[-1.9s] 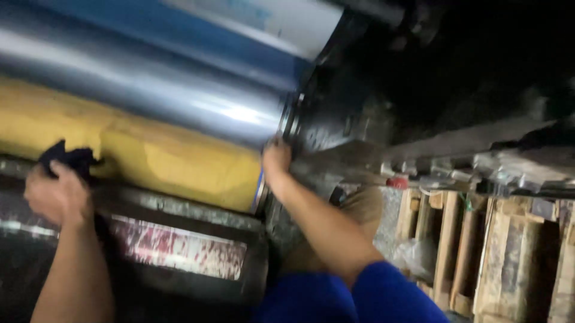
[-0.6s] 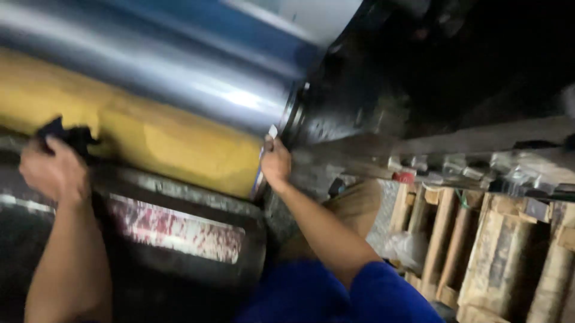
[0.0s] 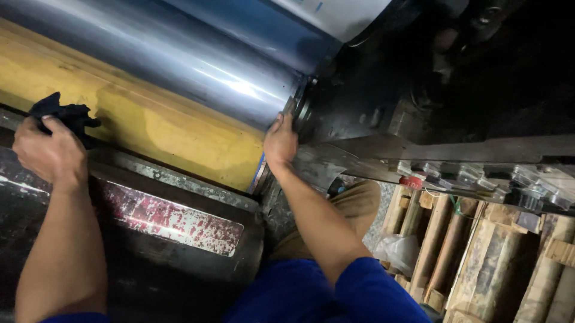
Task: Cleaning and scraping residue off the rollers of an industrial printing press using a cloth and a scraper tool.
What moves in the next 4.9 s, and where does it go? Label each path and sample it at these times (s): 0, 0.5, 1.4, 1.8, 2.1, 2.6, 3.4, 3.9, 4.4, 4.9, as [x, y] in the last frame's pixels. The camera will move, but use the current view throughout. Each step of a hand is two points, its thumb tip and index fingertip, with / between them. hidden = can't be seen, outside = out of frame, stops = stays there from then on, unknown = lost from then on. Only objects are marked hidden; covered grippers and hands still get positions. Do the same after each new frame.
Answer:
dark cloth rag: [65, 115] [63, 116] [60, 116] [52, 117] [57, 116] [43, 111] [51, 114] [57, 114] [57, 117] [61, 121]
small metal scraper blade: [288, 108] [289, 108] [227, 85] [204, 65] [206, 70] [205, 51] [240, 89] [234, 84] [242, 90] [244, 100]
right hand: [278, 116]/[286, 107] [275, 119]/[278, 114] [241, 109]/[236, 76] [224, 87]/[205, 60] [231, 85]/[209, 58] [228, 81]/[201, 58] [246, 113]/[228, 92] [255, 102]/[245, 74] [257, 111]/[239, 86] [256, 116]/[238, 90]

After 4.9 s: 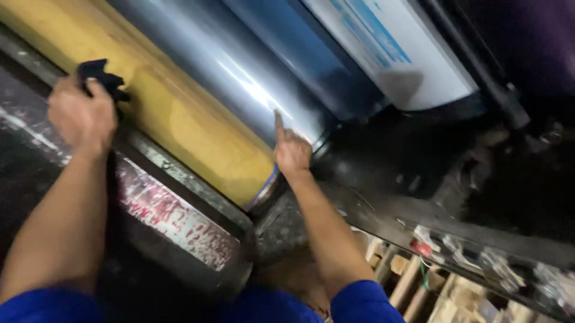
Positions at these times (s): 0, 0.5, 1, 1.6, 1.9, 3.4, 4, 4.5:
small metal scraper blade: [278, 118] [284, 113] [307, 122] [317, 123] [319, 119] [292, 163] [311, 151] [303, 156]
right hand: [283, 135]/[276, 107] [290, 134]/[297, 109] [297, 136]/[310, 119] [306, 133]/[315, 121] [308, 134]/[310, 132] [293, 156]/[296, 159] [299, 156]/[306, 151] [297, 155]/[299, 158]

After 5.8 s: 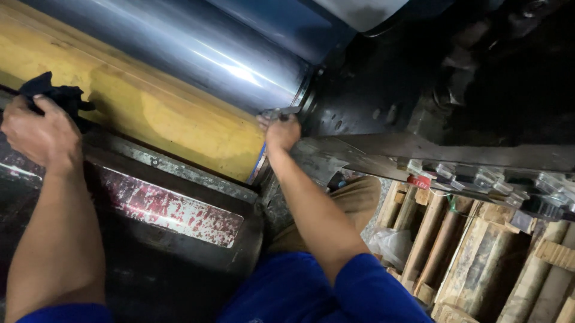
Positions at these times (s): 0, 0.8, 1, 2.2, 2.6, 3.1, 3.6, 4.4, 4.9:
dark cloth rag: [55, 95] [57, 92] [56, 95] [56, 97] [54, 98] [54, 103] [57, 95] [110, 47] [280, 75]
small metal scraper blade: [280, 112] [283, 109] [282, 111] [284, 107] [286, 97] [280, 100] [287, 96] [347, 203] [382, 218]
left hand: [39, 106]/[31, 103] [42, 104]/[33, 96] [42, 104]/[37, 93] [39, 107]/[32, 104] [41, 109]/[28, 105] [37, 104]/[28, 102] [47, 104]/[35, 100] [128, 59]/[117, 50] [268, 103]/[281, 81]
right hand: [276, 112]/[275, 111] [277, 114]/[279, 114] [277, 111]/[277, 110] [288, 102]/[287, 98] [292, 95]/[291, 96] [286, 98]/[292, 96] [290, 101]/[294, 98] [345, 210]/[344, 213] [382, 220]/[377, 223]

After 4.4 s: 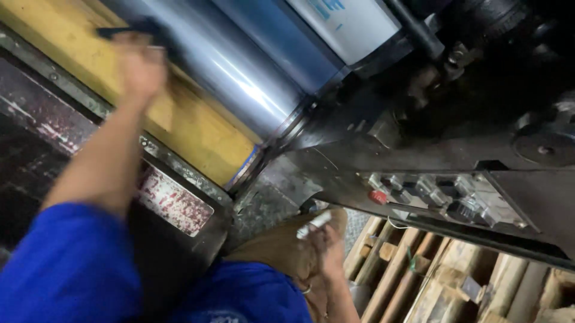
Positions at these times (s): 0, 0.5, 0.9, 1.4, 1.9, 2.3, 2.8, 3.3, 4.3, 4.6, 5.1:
dark cloth rag: [144, 36] [280, 97] [270, 96] [236, 50] [261, 77] [284, 106] [283, 102] [284, 104] [188, 42] [64, 54] [66, 55]
small metal scraper blade: [314, 224] [345, 250] [353, 255] [360, 261] [367, 270] [361, 268] [367, 262] [367, 267] [310, 195] [269, 141] [274, 133]
left hand: [156, 49]/[149, 40] [265, 117]/[281, 102] [258, 119]/[268, 105] [240, 74]/[235, 55] [265, 100]/[269, 75] [278, 131]/[288, 109] [285, 124]/[290, 100] [280, 129]/[288, 105] [181, 63]/[175, 59] [40, 59]/[33, 40] [48, 68]/[42, 56]
right hand: [311, 230]/[310, 233] [344, 252]/[339, 254] [354, 254]/[348, 256] [361, 261]/[358, 260] [370, 269]/[366, 267] [361, 266]/[356, 265] [367, 260]/[361, 259] [366, 266]/[362, 266] [298, 199]/[304, 196] [263, 140]/[273, 140] [271, 131]/[277, 135]

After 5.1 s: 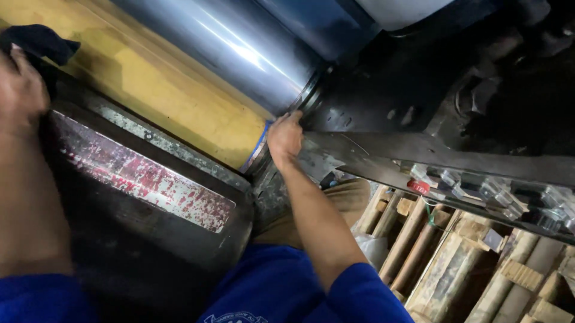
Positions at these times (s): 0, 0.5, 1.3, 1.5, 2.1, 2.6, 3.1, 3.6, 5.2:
left hand: [25, 66]/[14, 52] [23, 56]/[9, 42] outside/[7, 49] [27, 44]/[31, 50] [30, 69]/[16, 50] [22, 54]/[8, 42] [19, 66]/[12, 54] [28, 45]/[35, 47] [20, 52]/[33, 47]
right hand: [285, 113]/[292, 116] [283, 116]/[293, 114] [281, 119]/[290, 117] [281, 124]/[282, 121] [284, 125]/[284, 126] [282, 122]/[278, 124] [280, 119]/[275, 121] [281, 121]/[276, 121] [280, 120]/[277, 116]

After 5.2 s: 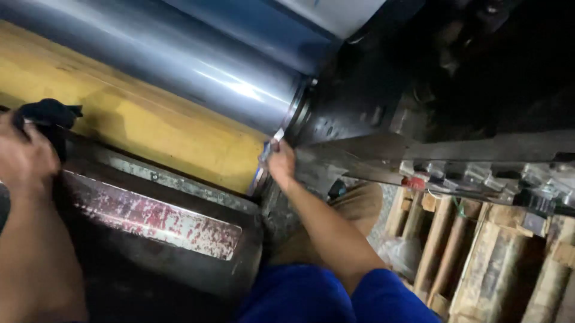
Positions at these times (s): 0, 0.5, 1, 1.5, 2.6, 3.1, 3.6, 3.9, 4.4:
small metal scraper blade: [276, 138] [275, 139] [272, 137] [280, 128] [282, 122] [280, 125] [279, 127] [277, 129] [275, 117]
left hand: [30, 123]/[40, 116] [28, 128]/[33, 121] [25, 112]/[16, 109] [27, 120]/[12, 116] [28, 132]/[18, 128] [31, 127]/[26, 121] [29, 117]/[35, 118] [33, 112]/[34, 108] [25, 122]/[13, 116]
right hand: [273, 138]/[269, 136] [273, 141]/[271, 139] [268, 137]/[267, 139] [276, 128]/[274, 129] [276, 126]/[272, 124] [274, 125]/[271, 127] [271, 127]/[273, 125] [273, 127]/[266, 131] [270, 117]/[266, 127]

